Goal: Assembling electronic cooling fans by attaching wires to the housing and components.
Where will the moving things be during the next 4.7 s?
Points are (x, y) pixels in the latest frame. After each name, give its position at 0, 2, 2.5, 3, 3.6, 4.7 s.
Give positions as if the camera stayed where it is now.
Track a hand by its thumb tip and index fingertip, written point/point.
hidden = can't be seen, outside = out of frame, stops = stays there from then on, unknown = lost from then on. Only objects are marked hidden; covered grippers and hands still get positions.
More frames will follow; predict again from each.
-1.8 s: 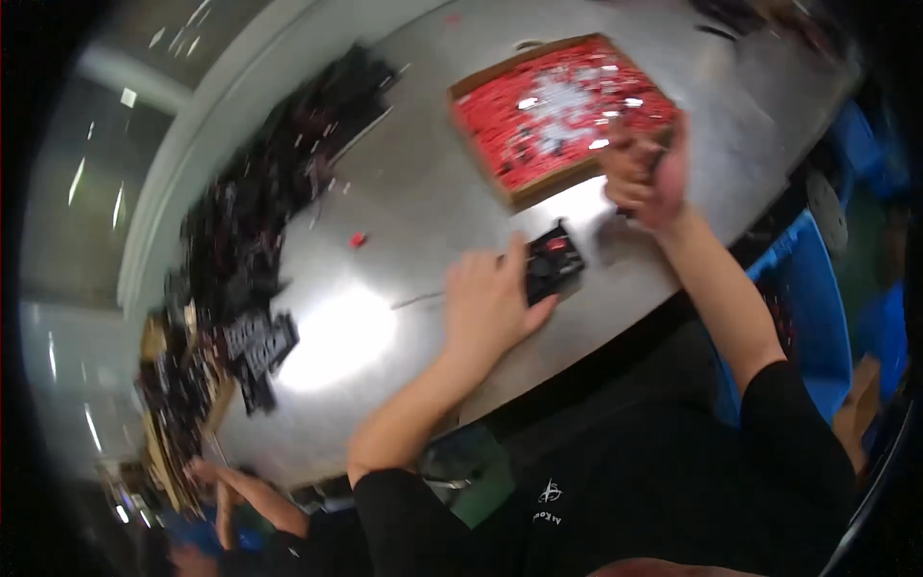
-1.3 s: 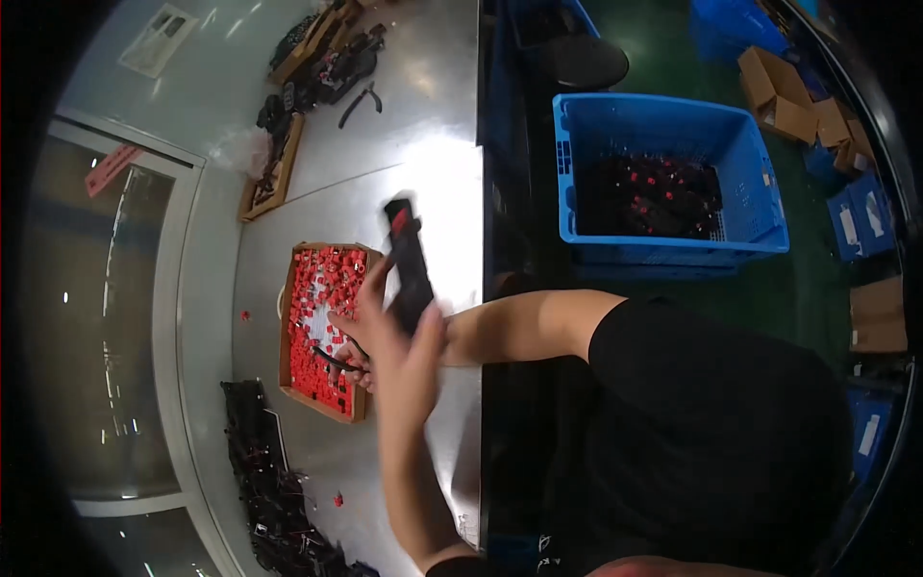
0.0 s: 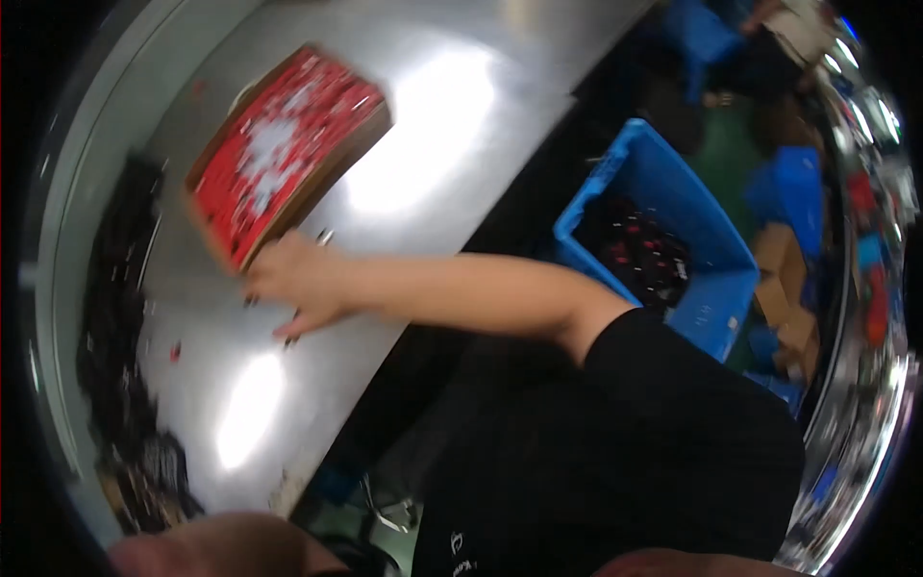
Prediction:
right hand: (286, 334)/(254, 298) (277, 322)/(260, 294) (270, 318)/(253, 290) (283, 322)/(264, 294) (298, 323)/(273, 302) (280, 312)/(274, 293)

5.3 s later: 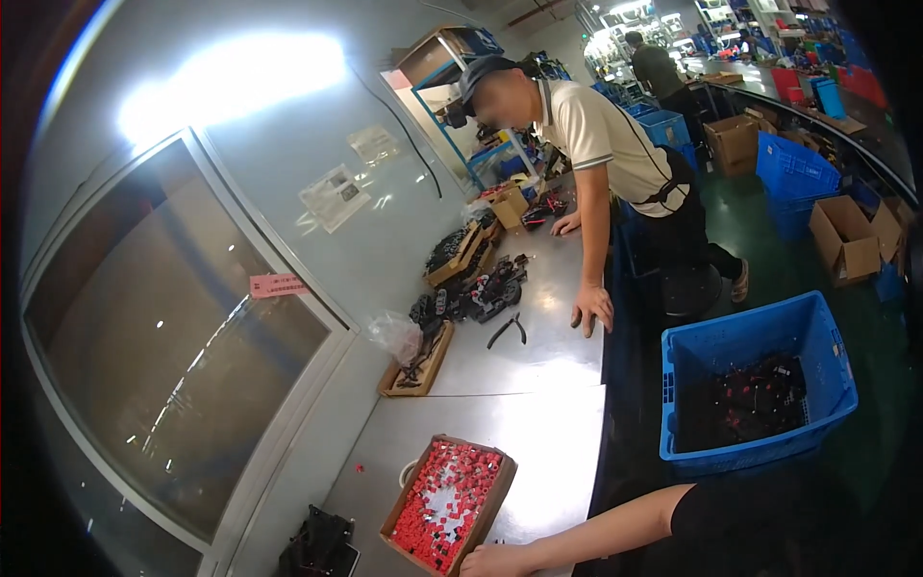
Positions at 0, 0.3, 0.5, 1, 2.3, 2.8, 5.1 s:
right hand: outside (496, 576)/(480, 572) outside outside outside outside (473, 536)/(491, 556)

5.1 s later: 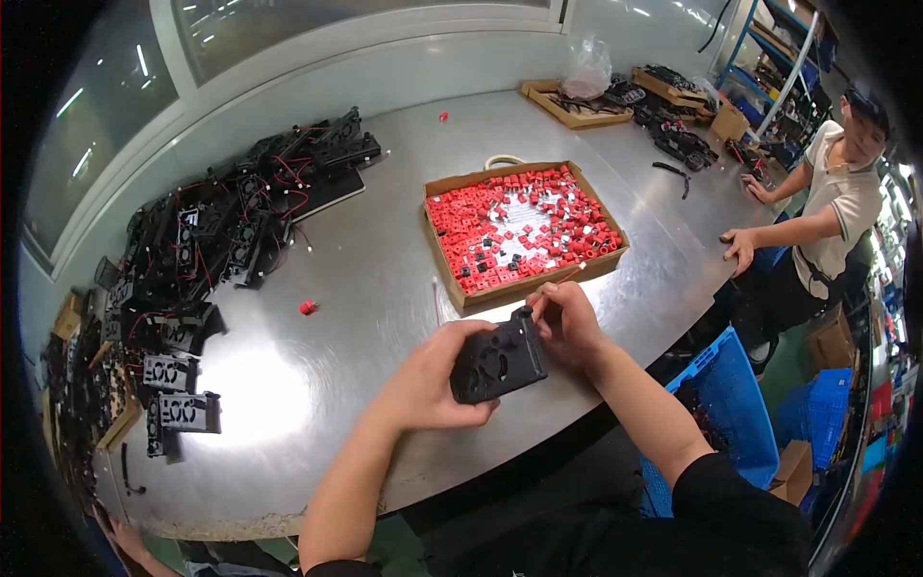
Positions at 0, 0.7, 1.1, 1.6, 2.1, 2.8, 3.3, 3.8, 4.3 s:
black dual-fan housing with wires: (499, 361) (398, 327) (402, 346) (419, 342) (453, 373) (412, 345) hidden hidden hidden
left hand: (486, 406)/(488, 322) (369, 345)/(439, 292) (356, 322)/(441, 343) (369, 311)/(454, 332) (405, 365)/(508, 339) (429, 301)/(494, 305) (498, 259)/(526, 270) (552, 273)/(562, 271) (574, 277)/(577, 265)
right hand: (539, 287)/(526, 324) (448, 397)/(459, 313) (500, 367)/(506, 374) (527, 304)/(537, 331) (497, 287)/(514, 300) (416, 323)/(429, 319) (399, 309)/(390, 280) (394, 342)/(381, 269) (462, 336)/(438, 263)

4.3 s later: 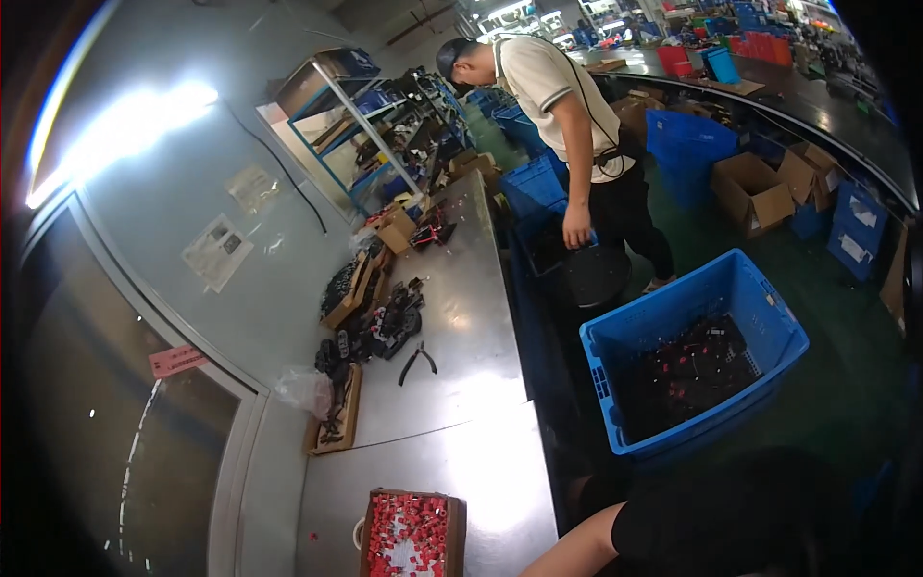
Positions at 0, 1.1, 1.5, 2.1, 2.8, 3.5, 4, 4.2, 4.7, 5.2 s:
left hand: (453, 561)/(453, 538) outside outside outside outside outside outside outside stops
right hand: outside outside outside (416, 576)/(396, 574) outside outside outside stops

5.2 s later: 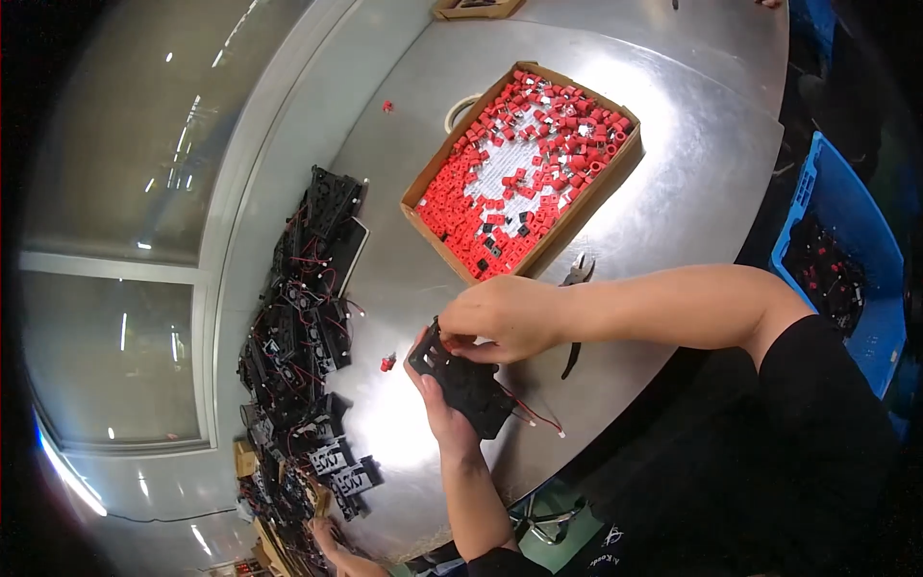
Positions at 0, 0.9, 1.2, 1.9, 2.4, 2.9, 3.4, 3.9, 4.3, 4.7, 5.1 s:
black dual-fan housing with wires: (461, 382) (463, 364) (448, 382) (444, 364) (450, 348) (481, 364) (488, 359) (507, 371) stops
red push button: (448, 343) (453, 332) (440, 356) (444, 345) (470, 320) (488, 332) (506, 345) (524, 357) (521, 355) (525, 354) (516, 350)
left hand: (420, 374)/(423, 330) (455, 389)/(407, 340) (443, 395)/(408, 343) (437, 371)/(421, 330) (463, 353)/(440, 316) (501, 369)/(478, 329) (514, 367)/(481, 327) (541, 390)/(507, 345) (538, 389)/(507, 343) (545, 383)/(510, 342) (540, 380)/(501, 341)
right hand: (459, 351)/(457, 336) (448, 343)/(458, 336) (446, 370)/(452, 353) (456, 355)/(452, 337) (488, 332)/(482, 317) (501, 324)/(476, 307) (504, 312)/(470, 304) (453, 300)/(449, 276) (457, 328)/(454, 307) (503, 214)/(504, 203) (515, 224)/(509, 213)

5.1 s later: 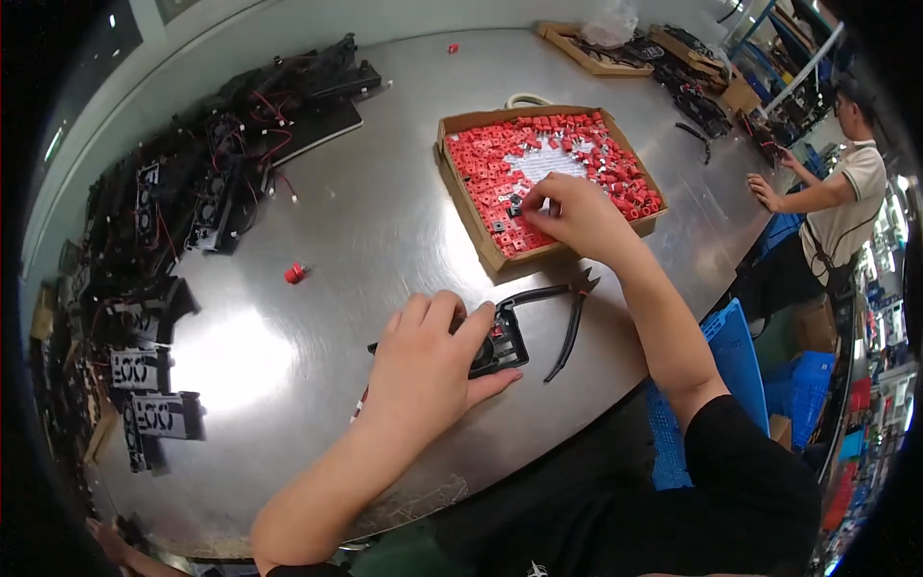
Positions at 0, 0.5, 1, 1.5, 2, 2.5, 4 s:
black dual-fan housing with wires: (473, 343) (456, 332) (454, 332) (457, 329) (465, 326) (442, 334) (454, 332)
small red square piece: (525, 212) (476, 305) (476, 308) hidden hidden hidden hidden
left hand: (507, 374)/(485, 313) (487, 352)/(464, 292) (487, 352)/(465, 292) (486, 352)/(466, 294) (488, 349)/(468, 294) (464, 356)/(434, 310) (489, 357)/(469, 295)
right hand: (531, 217)/(530, 205) (498, 317)/(491, 305) (493, 323)/(488, 309) (497, 322)/(494, 310) (495, 316)/(492, 305) (472, 326)/(473, 313) (502, 323)/(495, 309)

